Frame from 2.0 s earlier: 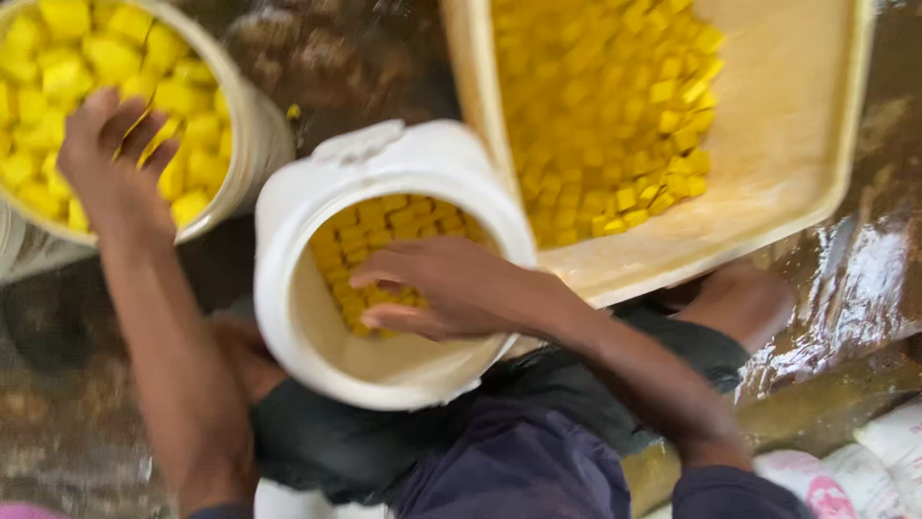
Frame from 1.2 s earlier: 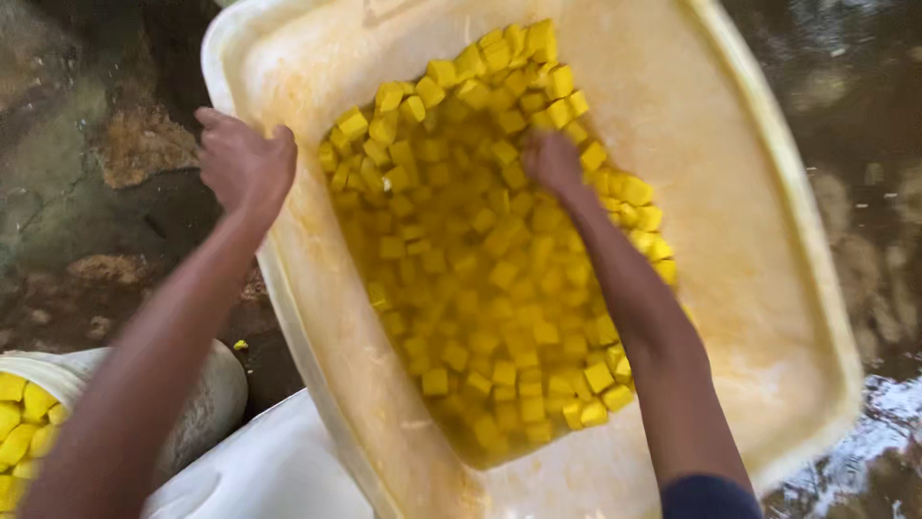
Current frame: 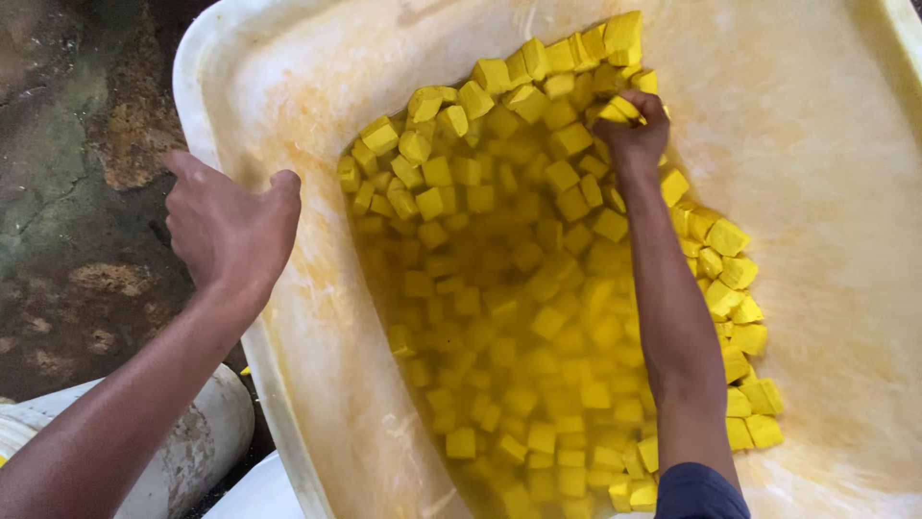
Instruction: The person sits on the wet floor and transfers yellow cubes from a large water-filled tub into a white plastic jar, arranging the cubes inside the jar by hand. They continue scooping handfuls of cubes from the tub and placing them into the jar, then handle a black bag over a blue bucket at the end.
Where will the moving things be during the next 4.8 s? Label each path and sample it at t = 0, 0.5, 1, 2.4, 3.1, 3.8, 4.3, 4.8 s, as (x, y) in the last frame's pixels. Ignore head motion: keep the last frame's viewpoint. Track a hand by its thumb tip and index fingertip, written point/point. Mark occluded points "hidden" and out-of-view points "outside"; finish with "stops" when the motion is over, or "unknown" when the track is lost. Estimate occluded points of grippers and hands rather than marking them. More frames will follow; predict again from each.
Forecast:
handful of yellow cubes: (621, 110) (585, 129) (599, 120) (553, 158) (572, 205) outside hidden hidden
left hand: (284, 183)/(206, 169) (279, 184)/(201, 169) (277, 187)/(203, 172) (278, 181)/(202, 168) (294, 163)/(213, 156) outside outside outside
right hand: (594, 120)/(623, 95) (563, 156)/(574, 117) (574, 127)/(611, 101) (538, 189)/(558, 142) (567, 225)/(581, 183) outside outside/(349, 448) (350, 516)/(353, 454)

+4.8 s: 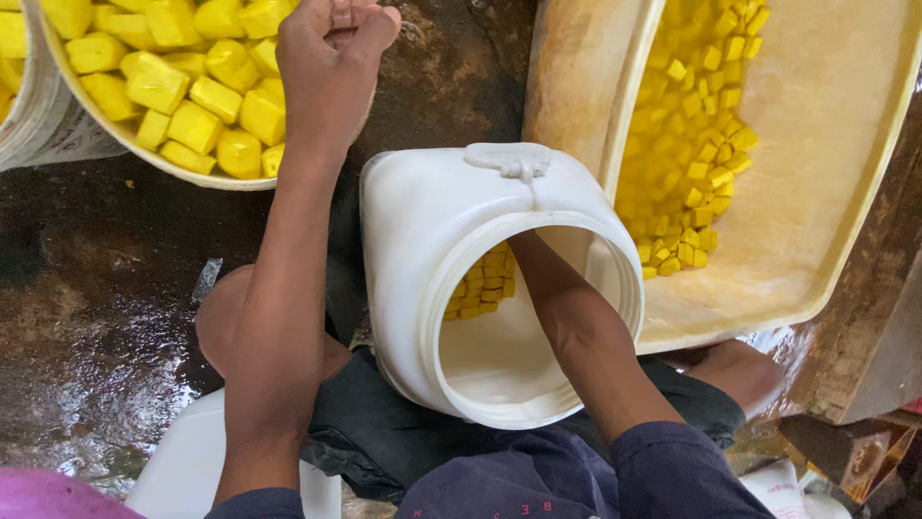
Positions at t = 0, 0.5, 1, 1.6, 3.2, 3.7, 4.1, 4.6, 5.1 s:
left hand: (385, 15)/(379, 23) (391, 35)/(381, 17) (401, 51)/(393, 29) (386, 58)/(381, 37) outside outside outside outside outside
right hand: (476, 218)/(475, 182) (493, 221)/(493, 194) (465, 220)/(465, 198) (436, 236)/(440, 220) outside/(729, 7) unknown

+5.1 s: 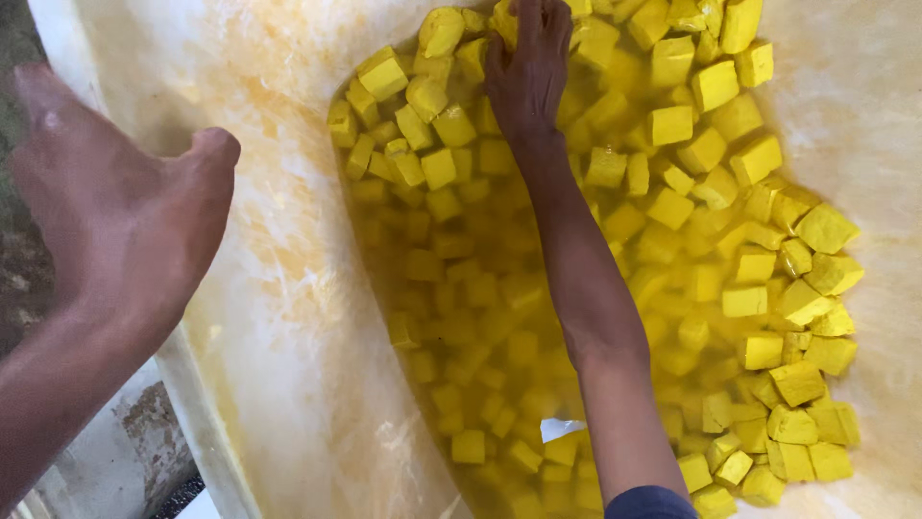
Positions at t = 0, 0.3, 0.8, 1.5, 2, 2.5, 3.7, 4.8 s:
handful of yellow cubes: (519, 20) (513, 27) (530, 46) (485, 56) (484, 62) (470, 143) (420, 147) outside
left hand: (185, 158)/(102, 102) (196, 148)/(105, 94) (205, 143)/(111, 96) (204, 142)/(109, 96) (208, 137)/(114, 88) (206, 138)/(99, 79) (231, 114)/(93, 57) outside
right hand: (495, 39)/(518, 1) (505, 65)/(505, 25) (510, 63)/(546, 25) (472, 111)/(465, 33) (473, 100)/(486, 23) (449, 160)/(511, 95) (435, 179)/(428, 121) unknown

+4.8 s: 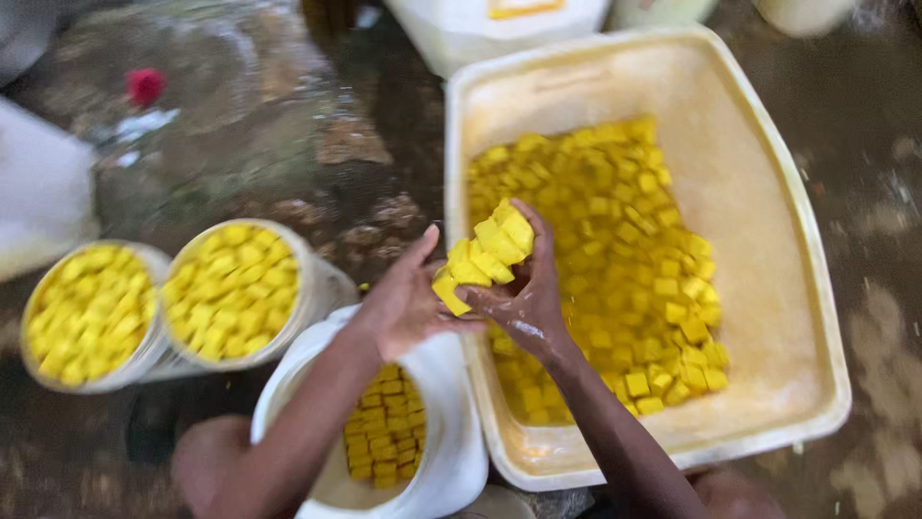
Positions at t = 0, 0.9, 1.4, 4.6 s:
handful of yellow cubes: (484, 254) (327, 376) (329, 384) hidden
left hand: (425, 237)/(464, 255) (306, 367)/(351, 350) (296, 380)/(348, 354) (290, 297)/(286, 309)
right hand: (462, 294)/(510, 212) (328, 405)/(303, 346) (326, 426)/(297, 358) (479, 422)/(482, 393)

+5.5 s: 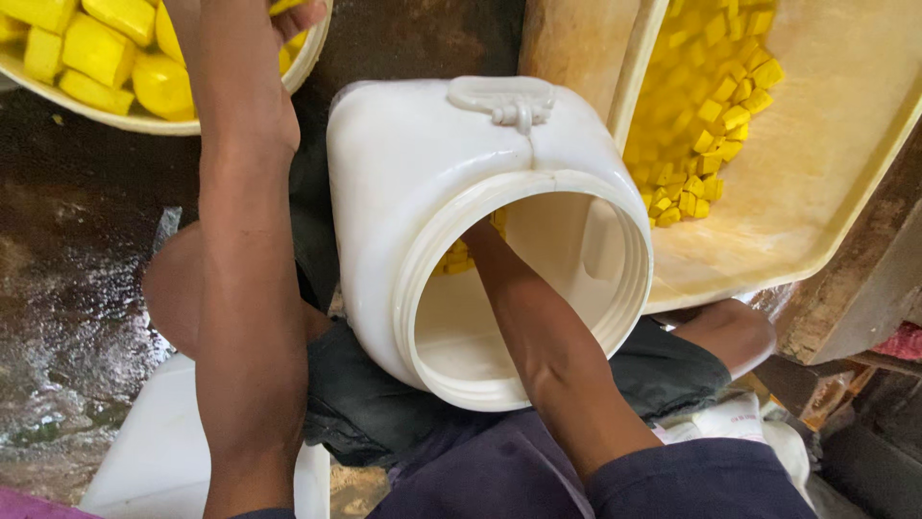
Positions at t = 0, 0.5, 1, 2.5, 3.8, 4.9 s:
handful of yellow cubes: hidden hidden hidden hidden (551, 168) (610, 59)
right hand: (437, 208)/(432, 179) (472, 169)/(469, 145) (449, 162)/(446, 141) (532, 184)/(538, 153) (540, 174)/(551, 151) (593, 62)/(624, 44)

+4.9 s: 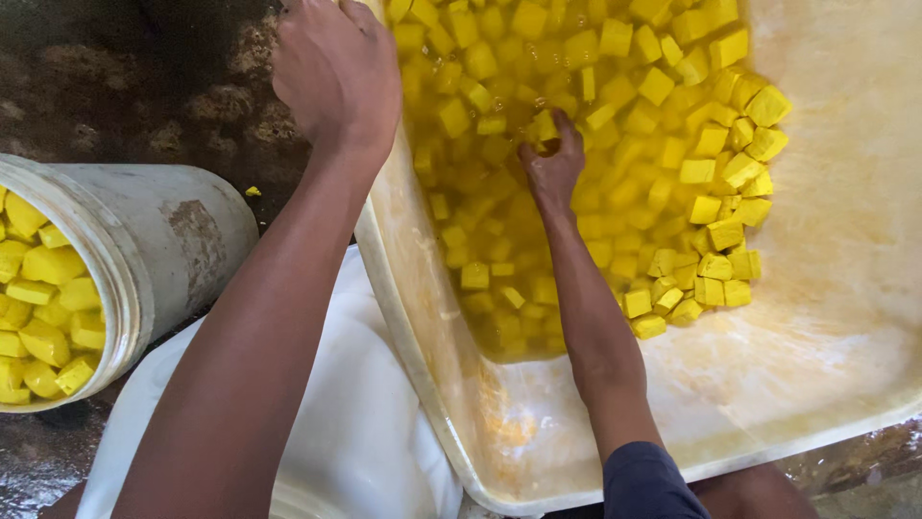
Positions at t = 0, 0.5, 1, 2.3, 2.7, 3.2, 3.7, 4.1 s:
handful of yellow cubes: (542, 128) (496, 141) (532, 136) (64, 503) outside hidden hidden hidden
left hand: outside/(311, 3) (342, 5)/(307, 7) (346, 7)/(310, 5) (59, 423)/(187, 357) (30, 504)/(159, 369) (34, 225)/(72, 214) outside outside
right hand: (521, 139)/(554, 107) (472, 145)/(526, 118) (504, 133)/(568, 123) (141, 502)/outside outside/(55, 505) (407, 264)/(400, 205) (414, 274)/(410, 220) (416, 278)/(414, 226)

